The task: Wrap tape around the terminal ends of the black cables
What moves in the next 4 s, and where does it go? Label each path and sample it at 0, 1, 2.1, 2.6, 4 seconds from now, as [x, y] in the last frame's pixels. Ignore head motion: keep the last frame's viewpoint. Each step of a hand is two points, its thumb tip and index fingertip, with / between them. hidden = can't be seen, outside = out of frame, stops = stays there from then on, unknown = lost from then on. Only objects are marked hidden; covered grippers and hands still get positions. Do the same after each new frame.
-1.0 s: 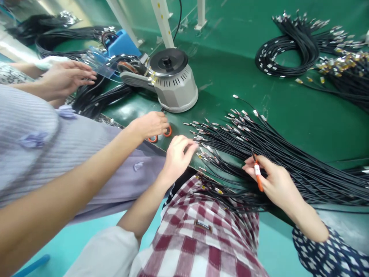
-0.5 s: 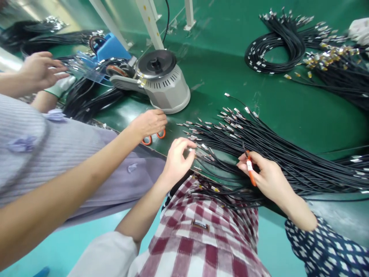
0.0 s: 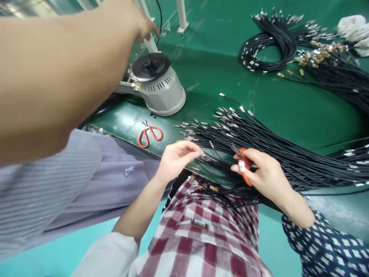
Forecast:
orange-handled scissors: [243, 165] [229, 177] [255, 174] [254, 175] [241, 180]
black cable with metal terminal: [222, 164] [203, 165] hidden hidden hidden
black cable with metal terminal: hidden hidden hidden [226, 158] [213, 166]
left hand: [201, 153]/[200, 152] [205, 159]/[204, 159] [188, 144]/[192, 145] [209, 144]/[211, 147] [216, 159]/[213, 159]
right hand: [231, 165]/[238, 162] [217, 176]/[234, 179] [240, 168]/[242, 169] [239, 170]/[242, 172] [226, 182]/[244, 182]

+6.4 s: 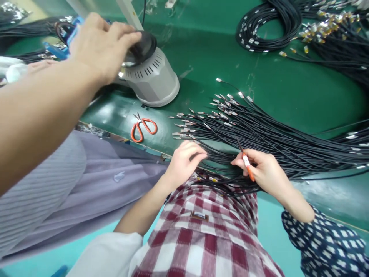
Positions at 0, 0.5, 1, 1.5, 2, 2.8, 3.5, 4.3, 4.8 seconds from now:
orange-handled scissors: [247, 162] [290, 111] [287, 96] [284, 84] stops
small bunch of black cables: [228, 159] [228, 159] [228, 159] [235, 159] [236, 147] hidden hidden hidden hidden
black cable with metal terminal: hidden hidden hidden hidden hidden [229, 166] [224, 164] [221, 159] [219, 156]
left hand: [206, 155]/[207, 156] [198, 144]/[199, 143] [185, 153]/[186, 154] [199, 164]/[201, 158] [197, 139]/[198, 136] [208, 152]/[210, 148] [211, 149]/[211, 149] [166, 92]/[171, 103] [210, 147]/[214, 145]
right hand: [234, 159]/[238, 164] [279, 118]/[278, 115] unknown

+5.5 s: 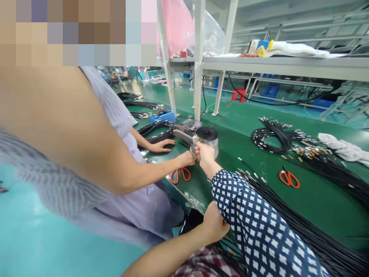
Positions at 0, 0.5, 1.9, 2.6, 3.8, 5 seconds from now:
black cable with metal terminal: [232, 242] [245, 230] [253, 231] stops
piece of yellow tape: [195, 142] [238, 198] [258, 226] [255, 225] stops
left hand: [229, 219]/[234, 212] [237, 209]/[238, 211] [258, 227]/[253, 214] [261, 231]/[255, 218] [262, 235]/[251, 233] [261, 235]/[253, 234]
right hand: [197, 140]/[196, 142] [242, 190]/[240, 205] [261, 227]/[259, 231] [257, 225]/[258, 232] [257, 226]/[255, 229] [259, 226]/[254, 228]

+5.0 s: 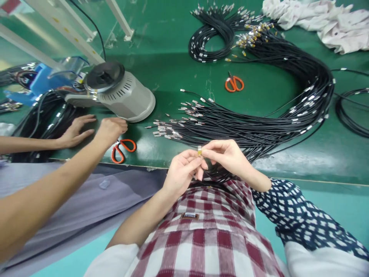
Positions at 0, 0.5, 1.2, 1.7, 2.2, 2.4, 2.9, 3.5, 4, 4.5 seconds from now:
orange-handled scissors: [234, 83] [234, 83] [240, 91] [299, 188] [285, 197] [282, 196] [283, 197] [281, 196] [277, 143] [244, 90]
black cable with metal terminal: [199, 160] [196, 159] [219, 161] [240, 175] [240, 179] [240, 181] [240, 182] [240, 182] [239, 177] [214, 159]
piece of yellow tape: [199, 153] [195, 151] [221, 157] [245, 175] [244, 175] [244, 178] [245, 180] [245, 180] [242, 175] [215, 156]
left hand: [205, 158]/[201, 160] [200, 156]/[195, 158] [225, 164]/[225, 165] [247, 179]/[249, 178] [249, 183]/[240, 179] [250, 185]/[241, 182] [250, 188]/[242, 185] [250, 188]/[242, 185] [247, 179]/[239, 178] [224, 167]/[219, 158]
right hand: [200, 153]/[200, 155] [212, 137]/[210, 138] [240, 95]/[238, 97] [280, 197]/[282, 183] [278, 205]/[278, 191] [277, 203]/[279, 192] [272, 197]/[289, 196] [267, 195]/[291, 195] [261, 142]/[274, 146] [248, 90]/[246, 95]

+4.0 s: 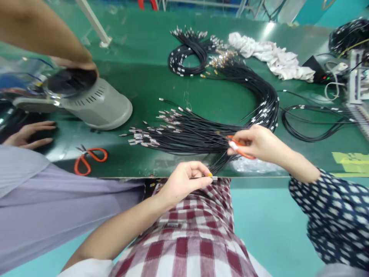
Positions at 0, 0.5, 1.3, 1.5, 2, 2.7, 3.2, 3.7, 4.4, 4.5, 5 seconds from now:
orange-handled scissors: [236, 146] [214, 102] stops
black cable with metal terminal: [208, 178] [185, 162] [162, 155] [164, 161] [166, 158] [164, 157] [160, 154] [160, 150] [169, 155] [168, 156] [166, 161]
piece of yellow tape: [210, 175] [185, 160] [162, 152] [163, 153] [164, 154] [165, 155] [162, 152] [163, 148] hidden hidden hidden
left hand: [214, 179]/[209, 178] [192, 168]/[190, 162] [163, 157]/[169, 152] [162, 162]/[169, 157] [171, 158]/[168, 156] [164, 155]/[166, 155] [161, 152]/[161, 154] [152, 147]/[159, 145] [169, 151]/[171, 154] [167, 153]/[170, 154] [169, 157]/[169, 159]
right hand: [226, 145]/[237, 149] [217, 102]/[216, 106] [161, 164]/[172, 174] [163, 166]/[171, 177] [164, 164]/[170, 175] [166, 159]/[164, 161] [163, 155]/[166, 159] [161, 154]/[164, 166] [164, 159]/[168, 170] [164, 158]/[167, 170] [163, 165]/[167, 175]

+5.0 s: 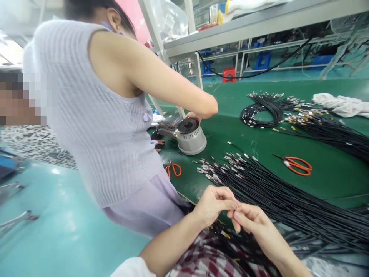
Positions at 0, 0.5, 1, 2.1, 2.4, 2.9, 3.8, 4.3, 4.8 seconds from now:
black cable with metal terminal: [235, 208] [232, 204] [232, 208] [206, 197] [204, 197] [224, 198] hidden hidden hidden
black cable with metal terminal: hidden hidden hidden hidden hidden hidden [229, 193] [240, 196] [239, 214]
piece of yellow tape: hidden hidden hidden [185, 134] [184, 140] [229, 204] [245, 200] [256, 201] [249, 211]
left hand: [242, 206]/[237, 207] [237, 205]/[237, 207] [237, 203]/[236, 207] [208, 190]/[209, 197] [210, 190]/[211, 196] [228, 199]/[225, 196] [214, 182]/[215, 177] [240, 192]/[237, 189] [244, 211]/[242, 203]
right hand: [232, 210]/[230, 223] [233, 211]/[230, 223] [231, 209]/[231, 225] [182, 134]/[182, 139] [181, 145]/[183, 149] [230, 189]/[225, 216] [246, 200]/[245, 204] [256, 201]/[257, 203] [248, 212]/[250, 217]

